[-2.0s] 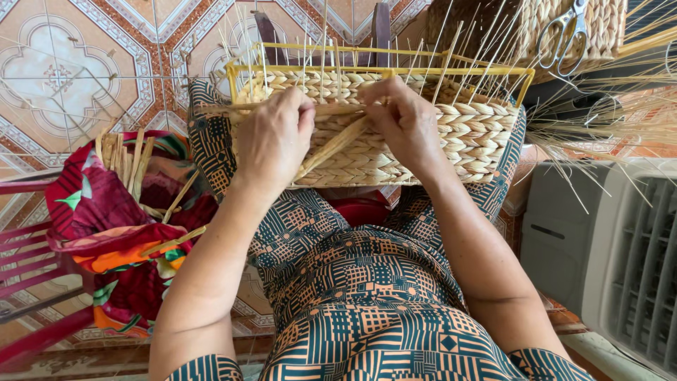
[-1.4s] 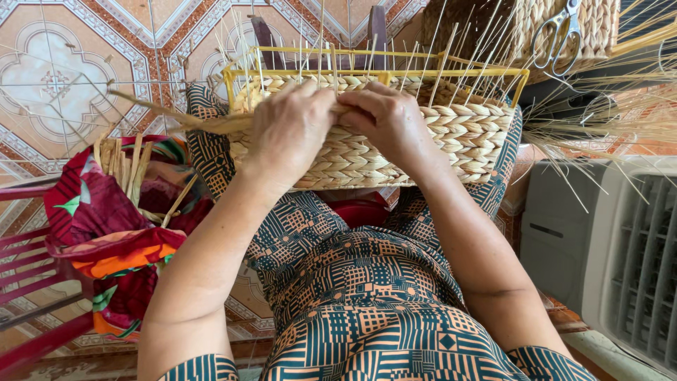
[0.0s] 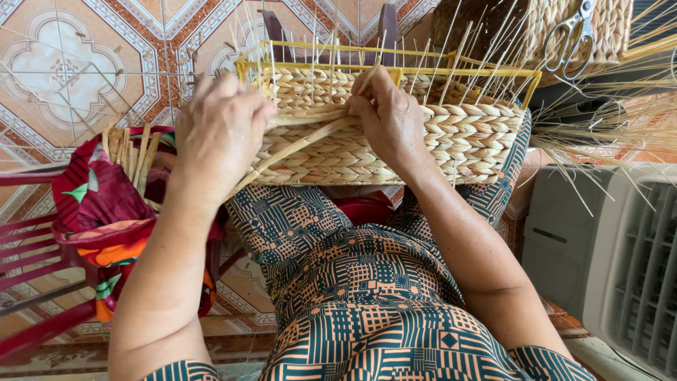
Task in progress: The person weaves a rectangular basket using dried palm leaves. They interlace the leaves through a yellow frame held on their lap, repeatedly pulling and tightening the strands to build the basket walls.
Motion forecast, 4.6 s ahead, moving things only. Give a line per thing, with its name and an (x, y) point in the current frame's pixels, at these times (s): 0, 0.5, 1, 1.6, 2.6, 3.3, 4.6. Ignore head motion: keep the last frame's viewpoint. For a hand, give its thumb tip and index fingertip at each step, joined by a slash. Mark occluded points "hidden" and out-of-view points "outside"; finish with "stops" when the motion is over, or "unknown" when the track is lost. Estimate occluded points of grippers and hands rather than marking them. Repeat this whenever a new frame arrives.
rectangular woven basket with yellow frame: (385, 127) (385, 107) (392, 97) (405, 86) (414, 79) (428, 67) (427, 76)
long dried palm leaf strand: (286, 152) (308, 78) (308, 20) (309, 110) outside (324, 49) hidden
short dried palm leaf strand: (301, 116) (254, 125) (204, 134) (312, 69) hidden hidden hidden
left hand: (279, 107)/(266, 99) (293, 73)/(290, 65) (337, 43)/(341, 51) (298, 75)/(288, 62) (340, 51)/(337, 58) (324, 63)/(298, 25) (340, 49)/(335, 53)
right hand: (352, 97)/(361, 91) (336, 88)/(335, 79) (355, 61)/(357, 57) (356, 51)/(355, 48) (361, 43)/(364, 33) (361, 42)/(360, 31) (362, 50)/(365, 45)

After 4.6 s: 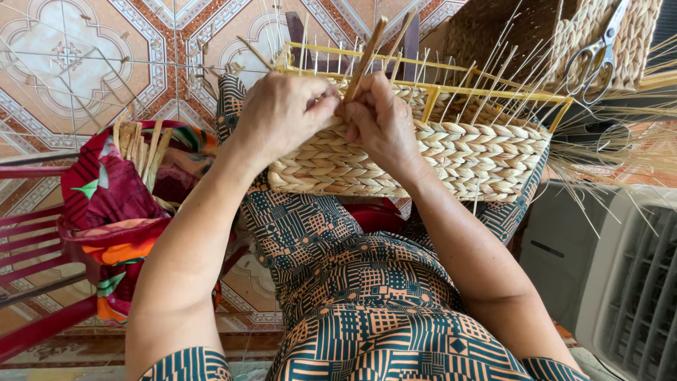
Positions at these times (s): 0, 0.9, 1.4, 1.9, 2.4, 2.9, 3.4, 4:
rectangular woven basket with yellow frame: (415, 133) (440, 127) (448, 150) (429, 164) (416, 156) (418, 154) (416, 147) (421, 142)
long dried palm leaf strand: hidden (316, 180) (339, 205) (321, 219) (316, 198) (305, 196) (309, 187) (328, 173)
short dried palm leaf strand: hidden (317, 134) (328, 163) (318, 176) (315, 158) (309, 152) (303, 146) hidden
long pale dried palm leaf strip: hidden hidden hidden hidden hidden (233, 153) (265, 151) (241, 182)
left hand: (330, 100)/(325, 102) (289, 143)/(285, 143) (296, 166)/(295, 164) (212, 175)/(214, 164) (230, 175)/(218, 171) (233, 151)/(229, 151) (256, 162)/(260, 150) (340, 164)/(340, 154)
right hand: (351, 104)/(355, 100) (353, 125)/(360, 122) (364, 147)/(372, 143) (363, 155)/(368, 152) (357, 140)/(361, 138) (361, 135)/(359, 123) (363, 132)/(359, 125) (363, 131)/(364, 107)

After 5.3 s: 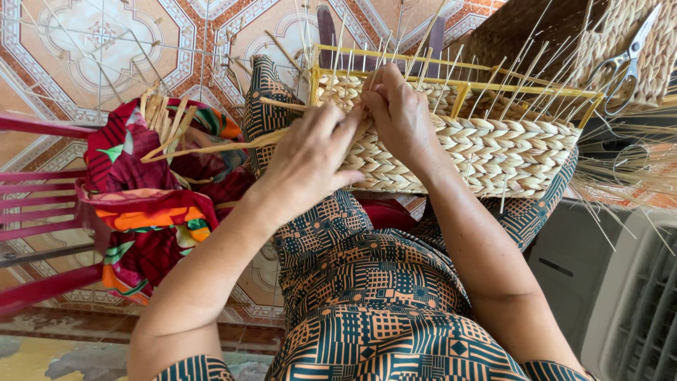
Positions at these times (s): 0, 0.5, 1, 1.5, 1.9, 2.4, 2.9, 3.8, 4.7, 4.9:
long dried palm leaf strand: (264, 141) (299, 128) (217, 166) (310, 156) (227, 184) (251, 63) (278, 33) hidden (322, 136) (294, 161)
long pale dried palm leaf strip: (217, 149) (157, 103) (181, 87) (305, 133) (240, 123) (194, 129) (196, 179) (181, 162) (281, 50) (300, 47)
left hand: (357, 175)/(353, 111) (310, 104)/(296, 95) (339, 100)/(340, 108) (303, 133)/(288, 127) (317, 144)/(317, 128) (329, 119)/(309, 114) (328, 97)/(339, 101) (300, 131)/(315, 111) (321, 140)/(313, 134) (305, 107)/(308, 100)
right hand: (369, 87)/(373, 91) (338, 114)/(342, 104) (360, 106)/(359, 103) (349, 118)/(354, 111) (364, 100)/(366, 99) (337, 103)/(340, 97) (347, 96)/(344, 96) (348, 91)/(346, 91) (336, 106)/(338, 95) (342, 122)/(333, 99)

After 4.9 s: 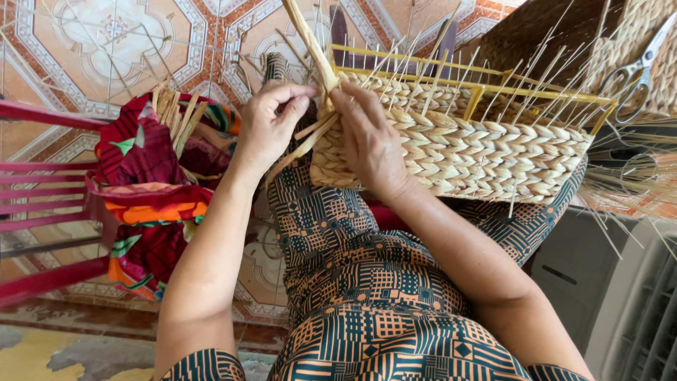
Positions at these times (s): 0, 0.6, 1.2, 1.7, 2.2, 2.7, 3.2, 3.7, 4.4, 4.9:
rectangular woven basket with yellow frame: (453, 131) (452, 131) (450, 135) (448, 132) (437, 123) (430, 120) stops
long dried palm leaf strand: (296, 153) (310, 140) (307, 142) (294, 154) (280, 135) hidden hidden hidden hidden hidden
long pale dried palm leaf strip: (307, 37) (359, 41) (347, 85) (245, 100) (245, 83) (213, 47) (145, 103) (204, 60) (221, 33) (164, 87)
thin tan dried palm leaf strand: hidden hidden hidden hidden hidden (239, 119) (245, 118) (251, 117) (235, 113) (252, 51)
left hand: (309, 100)/(313, 94) (317, 79)/(324, 88) (285, 77)/(299, 83) (170, 68)/(203, 63) (318, 162)/(287, 132) (306, 115)/(302, 108) (297, 98)/(302, 87) (296, 116)/(292, 109) (292, 109)/(294, 108) (304, 86)/(297, 82)
right hand: (347, 116)/(338, 92) (349, 128)/(337, 105) (426, 142)/(417, 136) (423, 134)/(415, 125) (294, 84)/(301, 82) (288, 78)/(296, 75) (289, 91)/(287, 83) (280, 91)/(282, 78) (285, 82)/(290, 72) (286, 96)/(280, 89)

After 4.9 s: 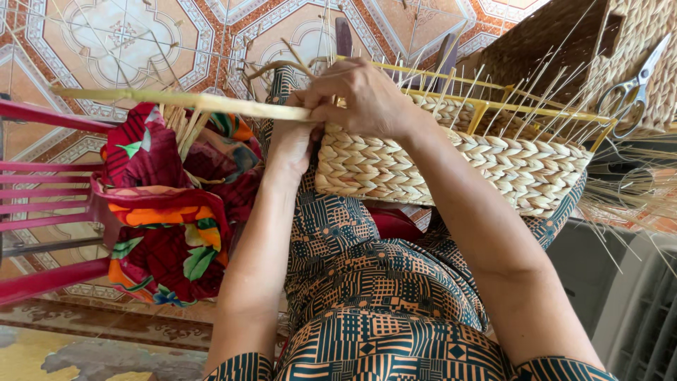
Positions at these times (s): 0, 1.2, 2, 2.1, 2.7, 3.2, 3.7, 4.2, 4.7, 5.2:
long pale dried palm leaf strip: (190, 101) (282, 103) (188, 157) (200, 150) (298, 198) (411, 111) (393, 104) (244, 33) (404, 127) (388, 127)
thin tan dried palm leaf strand: (277, 66) (329, 118) (352, 122) (354, 129) (376, 177) (360, 172) (387, 235) (402, 259) (398, 253) (421, 270)
left hand: (327, 102)/(320, 97) (334, 126)/(333, 117) (334, 122)/(341, 101) (333, 124)/(344, 105) (350, 118)/(347, 116) (342, 108)/(337, 101) (341, 99)/(339, 93) (338, 98)/(339, 97) (352, 118)/(356, 108) (353, 119)/(357, 117)
right hand: (313, 113)/(308, 106) (342, 117)/(345, 104) (358, 142)/(357, 115) (364, 146)/(359, 136) (396, 208)/(393, 216) (382, 222)/(357, 217) (375, 317)/(378, 332) (364, 112)/(368, 105) (418, 150)/(431, 128) (413, 148)/(405, 147)

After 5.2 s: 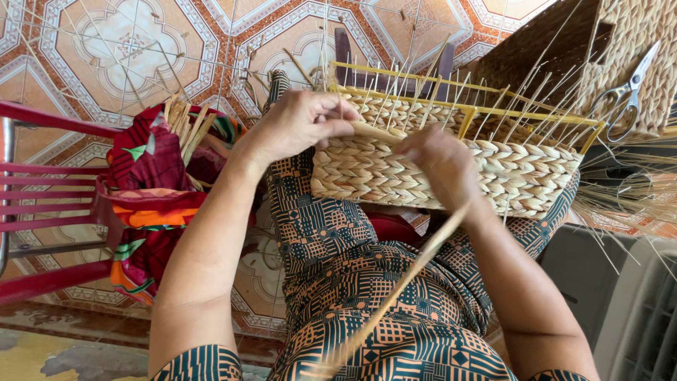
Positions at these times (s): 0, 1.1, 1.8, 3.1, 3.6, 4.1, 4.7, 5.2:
rectangular woven basket with yellow frame: (446, 142) (448, 143) (454, 144) (452, 143) (447, 141) (454, 144) (446, 139) (431, 143)
long pale dried palm leaf strip: (381, 135) (405, 192) (398, 128) (438, 138) (477, 150) (479, 111) (419, 157) (428, 153)
thin tan dried palm leaf strand: (413, 270) (454, 155) (539, 70) (502, 113) hidden hidden hidden hidden
left hand: (348, 128)/(352, 126) (353, 98)/(361, 101) (378, 115)/(367, 122) (376, 111)/(374, 94) (388, 116)/(382, 120) (387, 116)/(386, 81) (383, 125)/(385, 123) (316, 107)/(315, 86)
right hand: (403, 155)/(396, 154) (477, 170)/(491, 169) (414, 139)/(416, 124) (396, 167)/(409, 163) (575, 161)/(575, 148) (416, 99)/(410, 96) (431, 129)/(441, 119) (503, 149)/(511, 137)

